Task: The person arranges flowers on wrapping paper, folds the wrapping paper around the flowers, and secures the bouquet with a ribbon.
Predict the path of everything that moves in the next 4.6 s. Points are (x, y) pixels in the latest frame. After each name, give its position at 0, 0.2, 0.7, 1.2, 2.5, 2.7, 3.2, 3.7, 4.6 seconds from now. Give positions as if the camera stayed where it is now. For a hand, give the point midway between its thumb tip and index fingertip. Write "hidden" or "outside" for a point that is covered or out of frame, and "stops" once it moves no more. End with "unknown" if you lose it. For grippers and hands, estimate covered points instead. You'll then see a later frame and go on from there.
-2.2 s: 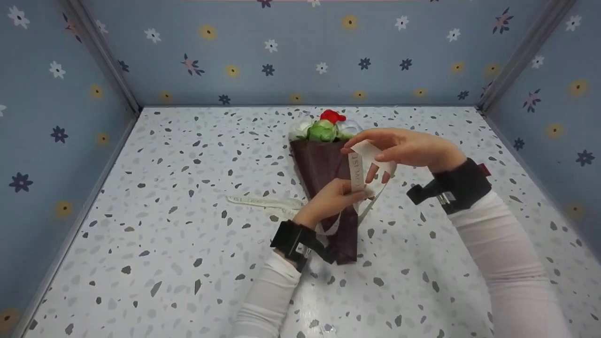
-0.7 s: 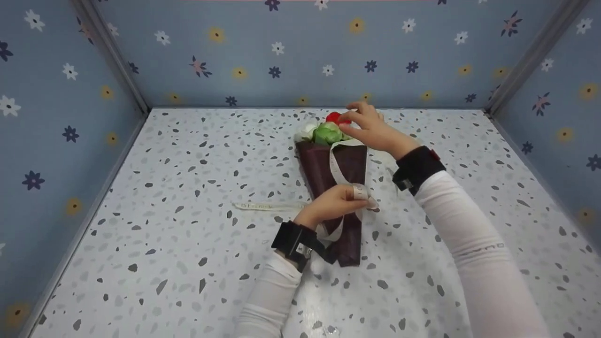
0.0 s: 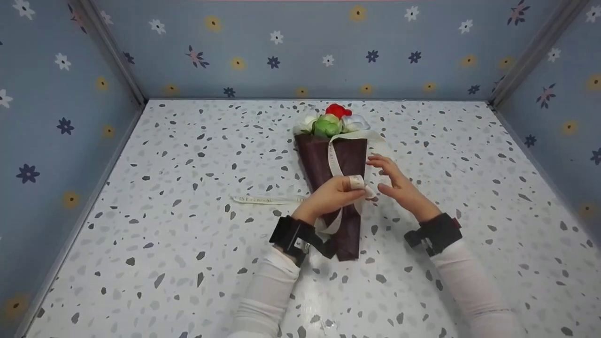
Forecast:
left hand: (362, 190) (362, 192) (362, 193) (361, 195) (350, 208) (353, 204) (345, 199) (344, 189) (322, 169)
right hand: (363, 167) (360, 178) (343, 180) (337, 187) (342, 181) (342, 182) (340, 176) (343, 175) (347, 175)

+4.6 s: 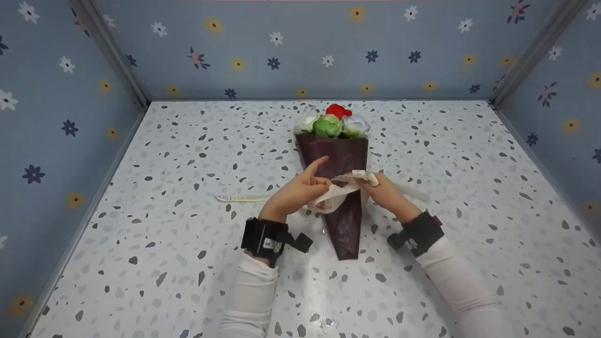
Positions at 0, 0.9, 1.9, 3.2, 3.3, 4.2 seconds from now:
cream printed ribbon: (346, 189) (348, 189) (352, 192) (356, 192) stops
left hand: (321, 168) (314, 171) (266, 149) (260, 148) (260, 148) (251, 149)
right hand: (347, 174) (358, 173) (378, 187) (389, 183) (389, 179) (454, 173)

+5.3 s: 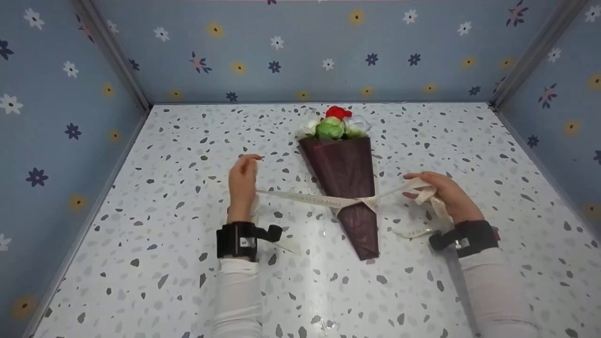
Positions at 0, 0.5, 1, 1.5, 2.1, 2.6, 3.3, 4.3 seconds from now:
left hand: (257, 158) (275, 188) (282, 174) (254, 176) (247, 177) (243, 167) (251, 163) (287, 206)
right hand: (407, 177) (377, 192) (378, 206) (389, 202) (394, 200) (395, 192) (395, 181) (393, 192)

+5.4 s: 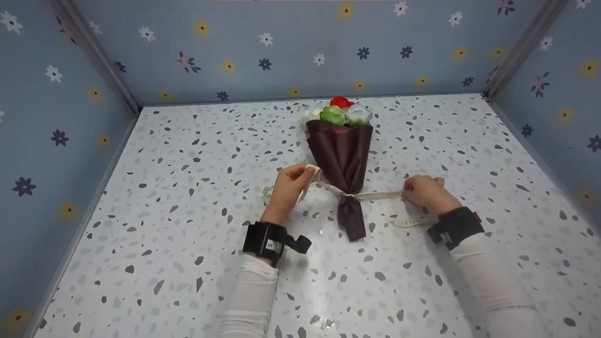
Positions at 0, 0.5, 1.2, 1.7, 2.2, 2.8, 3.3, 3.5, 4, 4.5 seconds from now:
cream printed ribbon: (348, 195) (349, 195) (346, 194) (346, 192) (343, 191) (341, 182) (336, 183) stops
right hand: (396, 190) (417, 182) (415, 135) (331, 144) (320, 169) (345, 135) (317, 165) (318, 170) (335, 163) (336, 167)

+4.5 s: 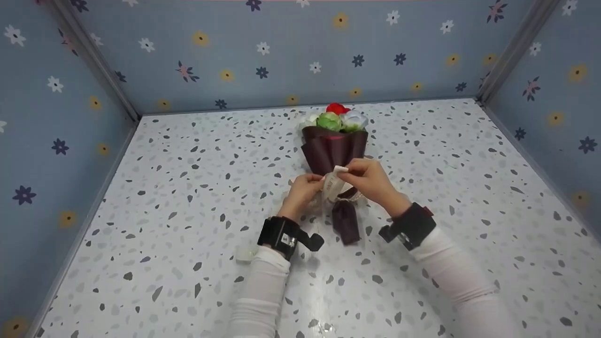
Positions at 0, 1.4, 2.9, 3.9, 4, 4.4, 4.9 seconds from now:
left hand: (318, 175) (204, 147) (375, 229) (332, 171) (330, 171) (326, 169) (325, 168)
right hand: (332, 172) (335, 176) (337, 164) (332, 165) (333, 162) (332, 177) (330, 186)

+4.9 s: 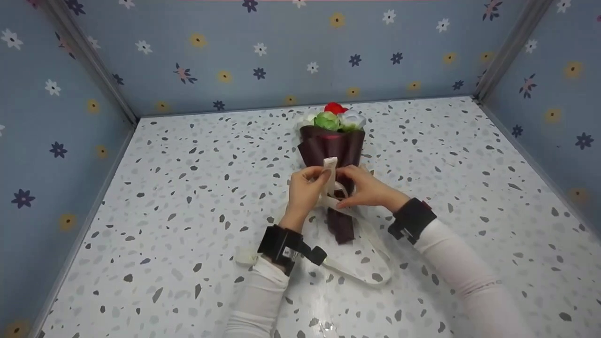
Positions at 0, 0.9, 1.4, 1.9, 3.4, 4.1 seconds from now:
cream printed ribbon: (333, 197) (335, 189) (339, 187) (341, 186) stops
left hand: (324, 168) (324, 168) (323, 169) (319, 168) (304, 173) (293, 175)
right hand: (328, 186) (336, 181) (339, 174) (344, 172) (377, 170) (387, 172)

